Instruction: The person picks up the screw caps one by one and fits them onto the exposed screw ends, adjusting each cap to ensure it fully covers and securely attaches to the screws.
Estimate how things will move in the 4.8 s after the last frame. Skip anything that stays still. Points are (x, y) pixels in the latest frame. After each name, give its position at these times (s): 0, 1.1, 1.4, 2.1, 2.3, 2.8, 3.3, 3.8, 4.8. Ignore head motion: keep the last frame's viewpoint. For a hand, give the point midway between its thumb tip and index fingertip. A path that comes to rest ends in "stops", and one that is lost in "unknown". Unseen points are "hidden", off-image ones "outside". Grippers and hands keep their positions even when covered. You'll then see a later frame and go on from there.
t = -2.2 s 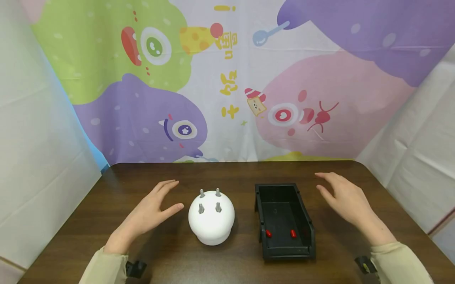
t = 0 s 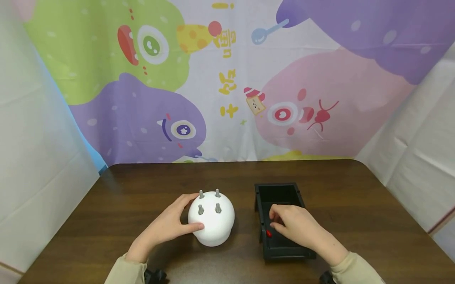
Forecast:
small red screw cap: (269, 234) (268, 233) (269, 232) (271, 230) (272, 228) (276, 217) (273, 208) (261, 200) (239, 193)
right hand: (266, 219) (264, 228) (264, 229) (269, 226) (270, 225) (270, 213) (265, 206) (254, 198) (235, 193)

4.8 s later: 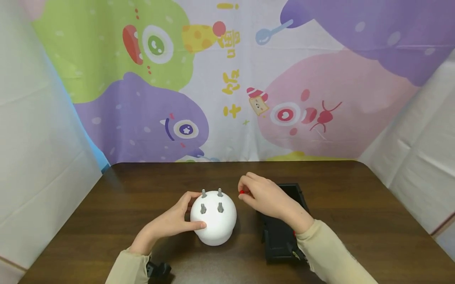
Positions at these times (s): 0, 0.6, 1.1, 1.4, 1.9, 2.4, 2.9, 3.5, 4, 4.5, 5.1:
small red screw cap: (242, 192) (235, 188) (226, 187) (216, 186) (210, 186) (206, 188) (205, 188) (204, 188) stops
right hand: (237, 193) (230, 188) (222, 187) (214, 185) (209, 185) (205, 185) (202, 185) stops

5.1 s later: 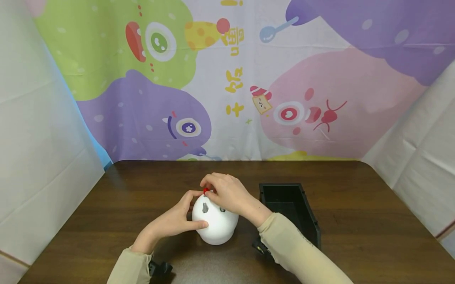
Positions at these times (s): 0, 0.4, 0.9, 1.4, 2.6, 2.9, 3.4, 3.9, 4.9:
right hand: (203, 187) (205, 186) (215, 182) (231, 177) (257, 180) (258, 180) (259, 185) (262, 189) (263, 199)

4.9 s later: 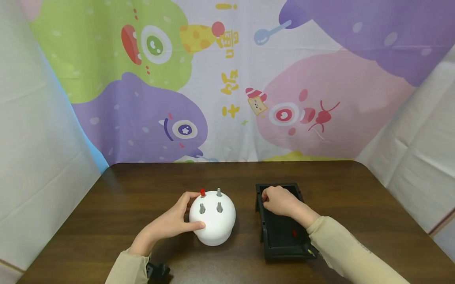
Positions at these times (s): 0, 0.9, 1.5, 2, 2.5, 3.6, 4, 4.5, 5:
right hand: (259, 199) (262, 203) (263, 204) (261, 202) (261, 203) (262, 204) (262, 198) (260, 191) (255, 188)

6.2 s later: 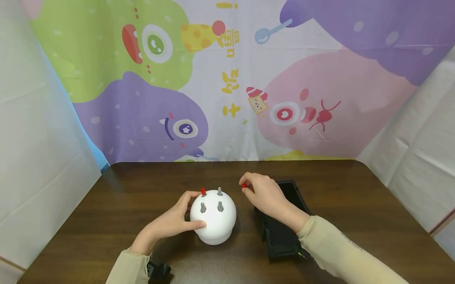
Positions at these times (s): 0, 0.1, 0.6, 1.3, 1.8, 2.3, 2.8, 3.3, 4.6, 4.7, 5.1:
small red screw cap: (244, 186) (243, 186) (234, 186) (226, 189) (224, 189) (223, 188) (221, 186) (220, 185) (220, 189) stops
right hand: (238, 185) (237, 185) (231, 185) (224, 187) (221, 187) stops

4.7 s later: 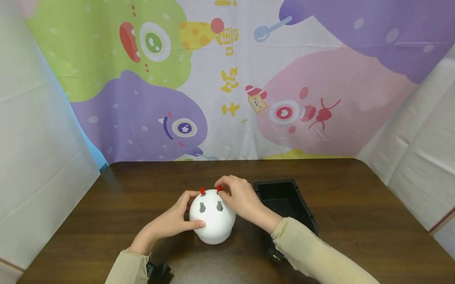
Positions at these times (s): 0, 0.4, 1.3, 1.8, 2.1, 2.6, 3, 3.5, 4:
right hand: (216, 187) (218, 186) (231, 183) (243, 184) (250, 185) (258, 190) (264, 194) (268, 200) (271, 215)

